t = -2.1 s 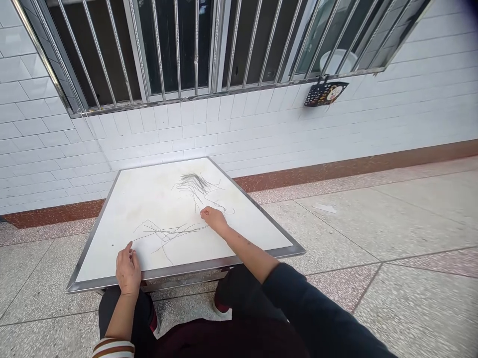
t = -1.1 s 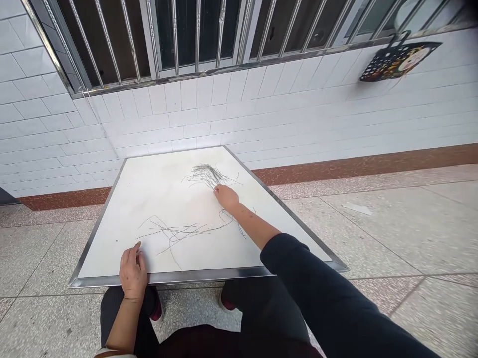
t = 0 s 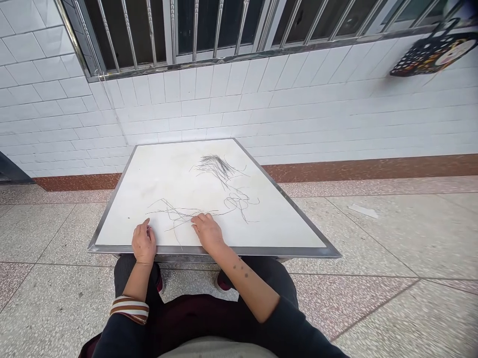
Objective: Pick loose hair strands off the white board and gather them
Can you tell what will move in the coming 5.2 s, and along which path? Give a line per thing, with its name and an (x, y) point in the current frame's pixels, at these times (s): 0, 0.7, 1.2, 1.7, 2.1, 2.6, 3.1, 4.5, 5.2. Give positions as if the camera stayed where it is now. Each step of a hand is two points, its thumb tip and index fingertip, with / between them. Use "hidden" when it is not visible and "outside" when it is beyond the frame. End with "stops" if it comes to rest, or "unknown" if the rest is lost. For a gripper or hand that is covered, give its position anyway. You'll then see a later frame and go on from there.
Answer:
thin dark strand: (176, 233) (183, 225) (197, 232) (195, 250) (196, 255) (207, 257) (209, 257) (202, 265) (198, 270)
left hand: (150, 229)/(149, 219) (171, 236)/(166, 218) (162, 229)/(157, 215) (173, 236)/(178, 224) (179, 246)/(184, 235) (199, 264)/(207, 253) (199, 264)/(205, 250) (203, 263)/(200, 241) (184, 253)/(178, 231)
right hand: (196, 224)/(191, 224) (199, 229)/(195, 232) (216, 235)/(213, 239) (217, 257)/(213, 260) (218, 261)/(208, 259) (221, 253)/(212, 251) (222, 252)/(213, 253) (208, 270)/(204, 276) (217, 283)/(212, 289)

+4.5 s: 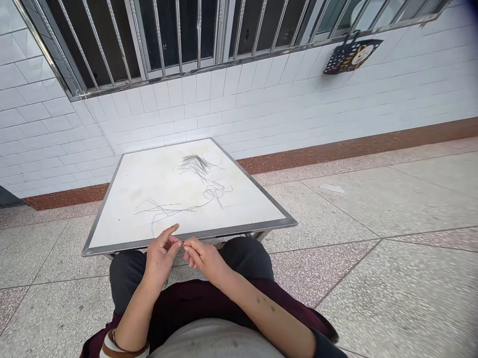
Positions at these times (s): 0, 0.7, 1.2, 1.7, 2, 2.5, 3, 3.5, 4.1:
thin dark strand: (182, 245) (178, 249) (171, 242) (171, 249) (177, 246) (179, 243) (180, 239) (189, 235) (195, 171)
left hand: (180, 241)/(178, 225) (163, 234)/(158, 219) (145, 233)/(138, 215) (156, 238)/(150, 218) (164, 236)/(158, 219) (167, 231)/(160, 216) (167, 227)/(161, 214) (171, 221)/(164, 208) (146, 223)/(143, 217)
right hand: (186, 247)/(183, 253) (194, 256)/(191, 262) (200, 254)/(192, 246) (190, 265)/(185, 260) (197, 260)/(191, 255) (200, 256)/(190, 251) (198, 254)/(192, 248) (205, 240)/(199, 240) (197, 177)/(199, 176)

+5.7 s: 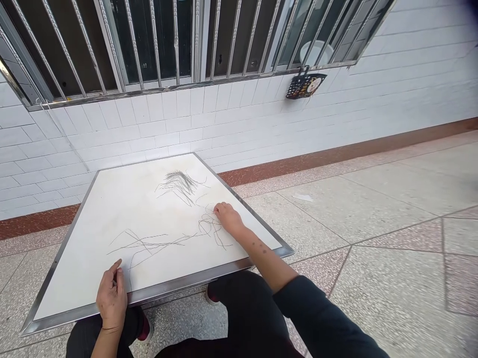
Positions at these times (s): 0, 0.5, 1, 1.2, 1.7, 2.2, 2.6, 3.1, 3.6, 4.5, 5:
thin dark strand: (207, 208) (209, 206) (191, 213) (185, 219) (182, 288) (172, 312) (178, 301) (174, 311) (176, 311) (172, 317) (174, 309)
left hand: (119, 271)/(120, 261) (118, 270)/(119, 261) (157, 243)/(155, 231) (167, 238)/(164, 224) (152, 282)/(154, 261) (158, 323)/(158, 281) (114, 301)/(126, 277) (146, 325)/(155, 293) (138, 323)/(149, 292) (158, 330)/(166, 295) (160, 322)/(173, 285)
right hand: (216, 211)/(215, 213) (220, 211)/(219, 213) (209, 215)/(208, 217) (203, 227)/(202, 229) (200, 287)/(202, 290) (177, 307)/(168, 306) (188, 301)/(183, 301) (184, 313)/(178, 310) (185, 313)/(178, 311) (179, 318)/(169, 315) (185, 313)/(175, 312)

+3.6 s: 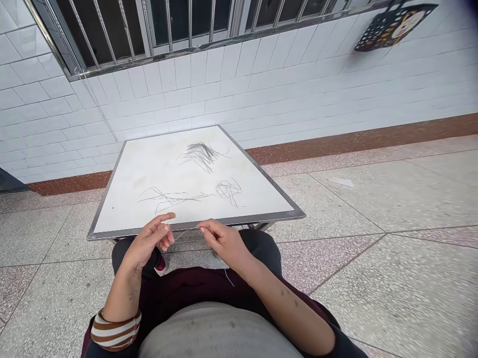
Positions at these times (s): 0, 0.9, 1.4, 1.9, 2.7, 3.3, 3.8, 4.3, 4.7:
thin dark strand: (196, 229) (192, 232) (194, 230) (202, 229) (195, 224) (193, 225) (191, 224) (183, 231) (185, 224)
left hand: (171, 225)/(176, 216) (184, 233)/(188, 220) (185, 232)/(194, 215) (197, 228)/(201, 212) (194, 220)/(191, 207) (193, 221)/(191, 209) (187, 217)/(185, 205) (158, 209)/(157, 199) (165, 212)/(159, 199)
right hand: (202, 230)/(197, 231) (198, 233)/(190, 232) (202, 232)/(194, 232) (206, 231)/(203, 234) (203, 231)/(195, 224) (202, 234)/(193, 229) (201, 235)/(191, 225) (203, 248)/(192, 245) (199, 232)/(195, 230)

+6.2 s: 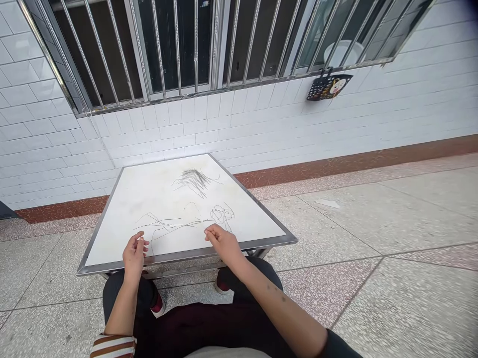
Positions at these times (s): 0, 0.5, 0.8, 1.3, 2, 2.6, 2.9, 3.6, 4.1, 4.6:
thin dark strand: (196, 212) (193, 191) (188, 192) (187, 192) (184, 190) (188, 187) stops
left hand: (144, 236)/(144, 233) (136, 244)/(136, 240) (137, 245)/(138, 241) (138, 246)/(139, 241) (138, 247)/(139, 242) (139, 247)/(139, 242) (140, 247)/(140, 242) (147, 244)/(141, 237) (146, 245)/(143, 232) (145, 239)/(140, 227)
right hand: (207, 232)/(206, 236) (194, 207)/(196, 204) (191, 203)/(192, 203) (192, 196)/(190, 200) (186, 196)/(184, 198) (193, 200)/(192, 197) (191, 199)/(188, 200) (199, 228)/(194, 228) (183, 233)/(176, 229) (192, 231)/(184, 226)

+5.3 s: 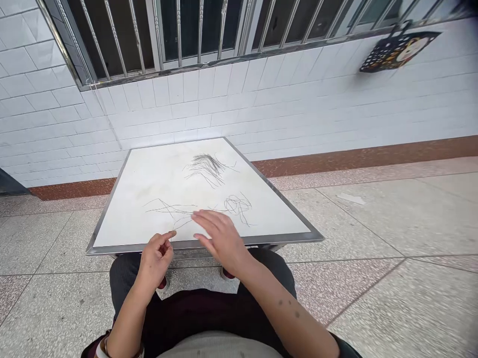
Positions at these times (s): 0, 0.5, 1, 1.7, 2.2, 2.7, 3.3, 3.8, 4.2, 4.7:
thin dark strand: (176, 245) (186, 248) (189, 247) (188, 249) (186, 259) (187, 255) (189, 255) (187, 255) (183, 254) (181, 252)
left hand: (173, 247)/(178, 233) (186, 262)/(187, 237) (189, 250)/(196, 248) (181, 255)/(187, 242) (178, 270)/(182, 249) (185, 259)/(185, 236) (188, 251)/(181, 232) (185, 250)/(178, 231) (177, 249)/(169, 230) (170, 247)/(162, 229)
right hand: (201, 233)/(193, 220) (195, 238)/(189, 237) (197, 240)/(193, 243) (199, 246)/(190, 246) (202, 250)/(192, 255) (197, 255)/(189, 257) (197, 257)/(193, 256) (197, 259)/(192, 260) stops

